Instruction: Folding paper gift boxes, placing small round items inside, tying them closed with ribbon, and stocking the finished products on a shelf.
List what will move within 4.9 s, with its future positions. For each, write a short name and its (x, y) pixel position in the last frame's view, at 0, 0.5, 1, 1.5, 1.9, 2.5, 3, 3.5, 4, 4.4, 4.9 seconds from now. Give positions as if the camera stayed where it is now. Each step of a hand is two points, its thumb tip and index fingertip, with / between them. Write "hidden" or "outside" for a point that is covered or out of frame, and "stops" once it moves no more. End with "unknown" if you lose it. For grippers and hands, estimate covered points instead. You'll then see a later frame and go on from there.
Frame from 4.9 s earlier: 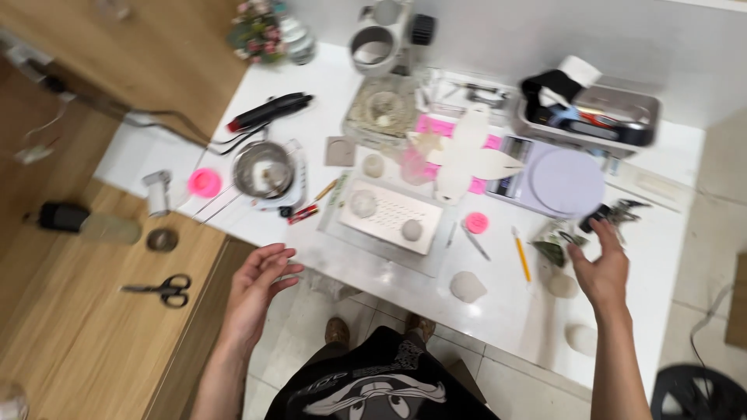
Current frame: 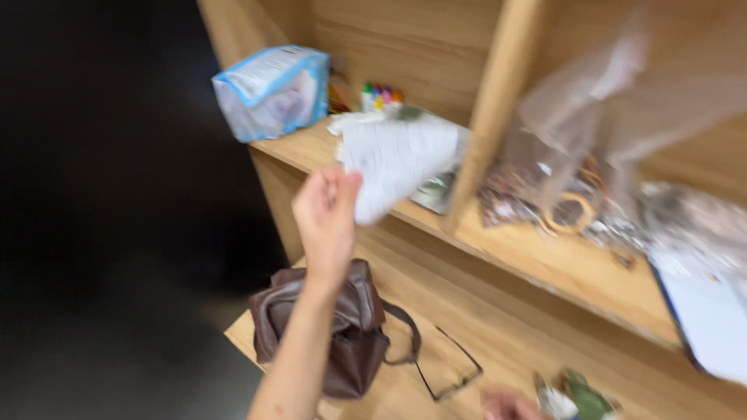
small printed clear plastic bag: (394, 161) outside hidden hidden hidden outside outside outside outside outside hidden
left hand: (354, 175)/(351, 184) outside outside unknown
right hand: outside/(506, 393) outside unknown

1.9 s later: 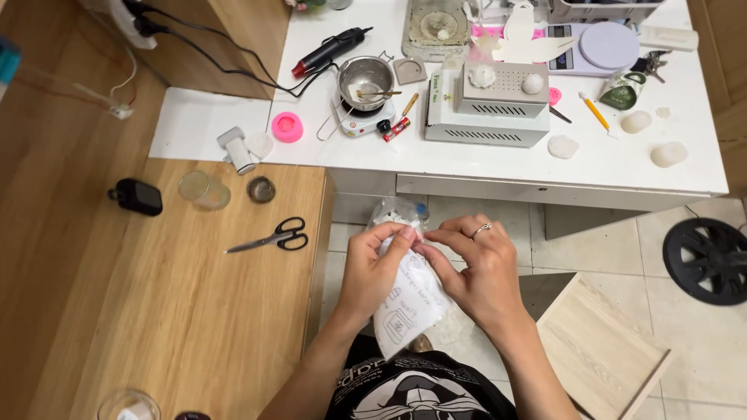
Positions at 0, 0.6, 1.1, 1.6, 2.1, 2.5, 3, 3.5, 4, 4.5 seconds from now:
small printed clear plastic bag: (409, 297) (384, 269) (336, 259) (351, 333) (341, 297) (351, 249) (381, 194) (381, 179) (392, 182) (409, 200)
left hand: (408, 231)/(418, 241) (391, 223)/(391, 225) (322, 239)/(322, 241) (341, 325)/(340, 325) (330, 282)/(330, 284) (339, 231)/(340, 231) (383, 195)/(377, 198) (413, 205)/(414, 196) (432, 228)/(435, 220) (385, 184)/(394, 192)
right hand: (422, 248)/(430, 237) (413, 230)/(408, 235) (408, 212)/(406, 212) (402, 225)/(407, 224) (412, 231)/(412, 221) (401, 212)/(404, 207) (392, 217)/(396, 190) (409, 239)/(418, 204) (417, 243)/(407, 219) (411, 244)/(402, 212)

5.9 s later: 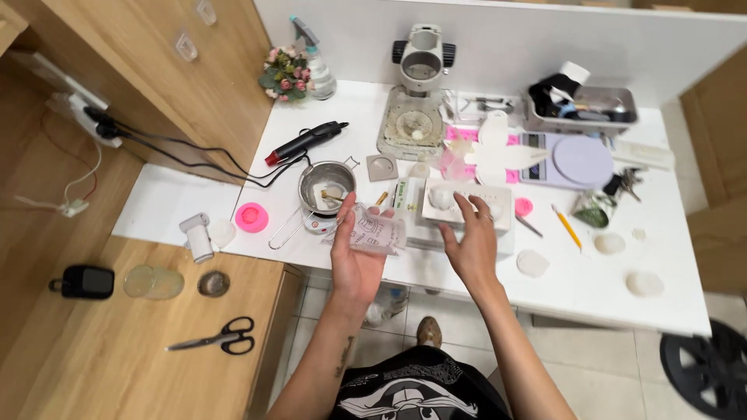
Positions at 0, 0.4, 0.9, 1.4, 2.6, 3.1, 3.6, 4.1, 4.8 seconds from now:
small printed clear plastic bag: (376, 230) (380, 216) (391, 198) (404, 184) (429, 181) (435, 208) (423, 199) (427, 192) (447, 173)
white flower-shaped wax piece: (440, 197) (433, 197) (434, 195) (424, 187) (426, 178) (434, 215) (425, 207) (430, 207) (446, 183)
left hand: (349, 215)/(353, 192) (353, 202)/(355, 183) (372, 180)/(372, 164) (385, 169)/(384, 147) (402, 197)/(431, 160) (423, 185)/(424, 188) (408, 174)/(407, 181) (398, 163)/(394, 169) (428, 168)/(428, 147)
right hand: (443, 226)/(458, 195) (434, 211)/(441, 187) (435, 216)/(444, 182) (429, 206)/(435, 180) (465, 187)/(453, 182) (464, 180)/(466, 148) (462, 180)/(459, 159) (463, 175)/(476, 174) (482, 168)/(480, 147)

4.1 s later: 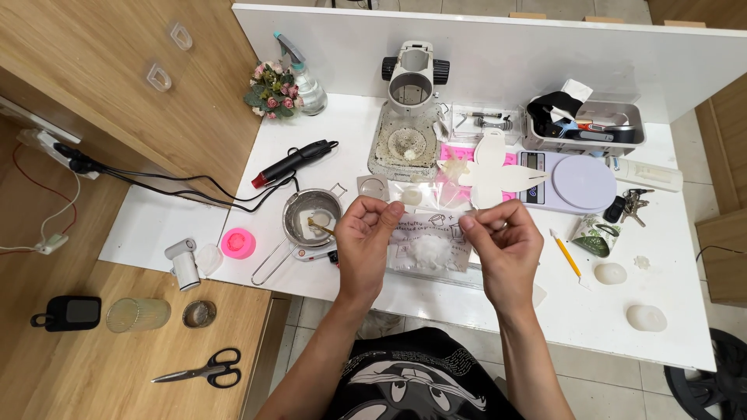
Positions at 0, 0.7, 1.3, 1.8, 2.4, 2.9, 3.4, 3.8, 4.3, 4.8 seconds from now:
small printed clear plastic bag: (428, 233) (450, 221) (457, 229) (440, 243) (444, 258) (432, 243) (414, 225) (460, 230) stops
white flower-shaped wax piece: (431, 251) (449, 232) (457, 235) (441, 252) (443, 268) (429, 249) (410, 230) (455, 238) stops
white petal-shaped paper gift box: (489, 175) (489, 175) (489, 175) (489, 175) (489, 175) (489, 175) (489, 175) (489, 175) (505, 170) (504, 169)
left hand: (396, 206)/(392, 211) (428, 220)/(429, 197) (426, 212)/(424, 204) (413, 207)/(410, 206) (420, 220)/(420, 223) (419, 217)/(415, 211) (398, 209)/(384, 200) (552, 307)/(557, 305) unknown
right hand: (468, 220)/(482, 219) (489, 221)/(487, 199) (500, 222)/(494, 211) (485, 210)/(480, 218) (477, 233)/(474, 245) (501, 236)/(487, 243) (567, 262)/(559, 262) (539, 215)/(538, 230) (498, 198)/(511, 208) (500, 188)/(507, 191)

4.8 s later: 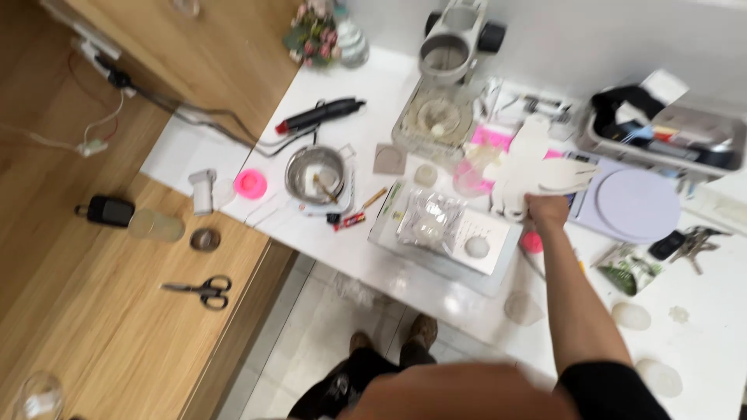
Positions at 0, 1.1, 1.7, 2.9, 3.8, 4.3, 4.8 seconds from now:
small printed clear plastic bag: (430, 219) (430, 219) (452, 243) (430, 222) (427, 216) (422, 220) (427, 216)
white flower-shaped wax piece: (426, 229) (426, 229) (452, 245) (428, 230) (422, 226) stops
white petal-shaped paper gift box: (528, 173) (372, 271) (364, 229) (430, 229) stops
left hand: (695, 188)/(701, 148) (368, 233)/(364, 213) (348, 204)/(355, 206) (434, 202)/(443, 200) (423, 223)/(431, 198) (438, 195)/(437, 195) (438, 200)/(435, 203)
right hand: (526, 194)/(534, 198) (436, 255)/(439, 266) (466, 266)/(470, 235) (447, 223)/(483, 203) (434, 226)/(447, 218) (431, 221)/(435, 213) (448, 206)/(439, 219)

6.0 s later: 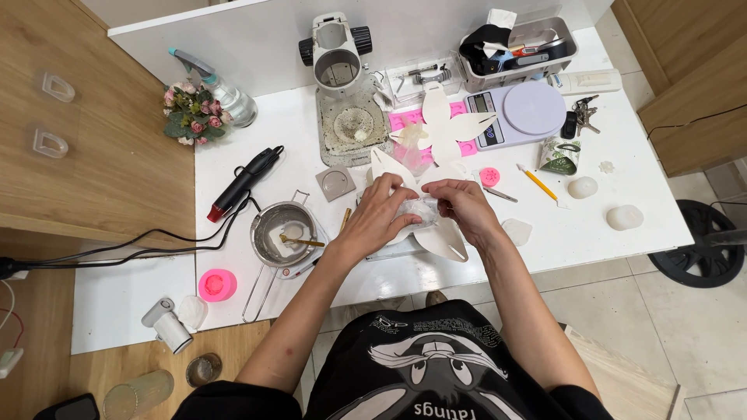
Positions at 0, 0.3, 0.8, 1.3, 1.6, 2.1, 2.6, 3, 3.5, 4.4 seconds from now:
white petal-shaped paper gift box: (418, 217) (418, 217) (418, 217) (411, 219) (411, 214) (418, 211) (416, 211) (415, 209) (407, 204) (400, 199)
left hand: (420, 220)/(413, 196) (415, 203)/(408, 194) (379, 199)/(378, 204) (377, 204)/(370, 190) (404, 202)/(381, 184) (405, 201)/(386, 173) (399, 203)/(382, 178) (400, 200)/(383, 174) (402, 190)/(383, 163) (391, 178)/(386, 156)
right hand: (432, 191)/(423, 191) (420, 201)/(418, 195) (420, 192)/(421, 186) (419, 200)/(428, 188) (417, 201)/(426, 192) (474, 211)/(477, 206) (477, 210)/(483, 197) (445, 192)/(473, 191) (419, 183)/(414, 176) (410, 180)/(414, 180)

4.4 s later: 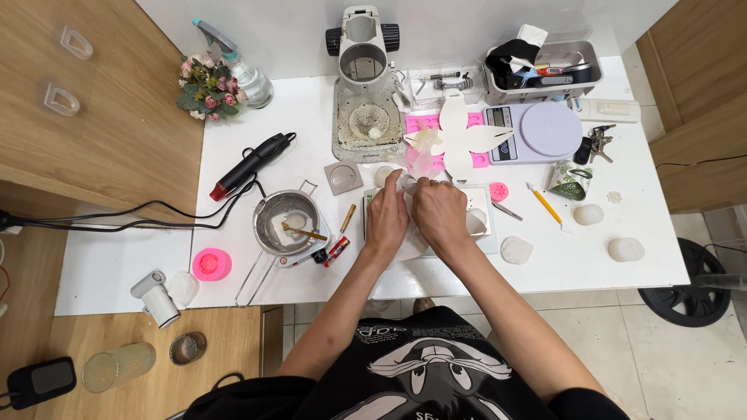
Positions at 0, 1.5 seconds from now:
white petal-shaped paper gift box: (410, 215) (412, 231)
left hand: (401, 192)/(398, 169) (406, 189)/(406, 185)

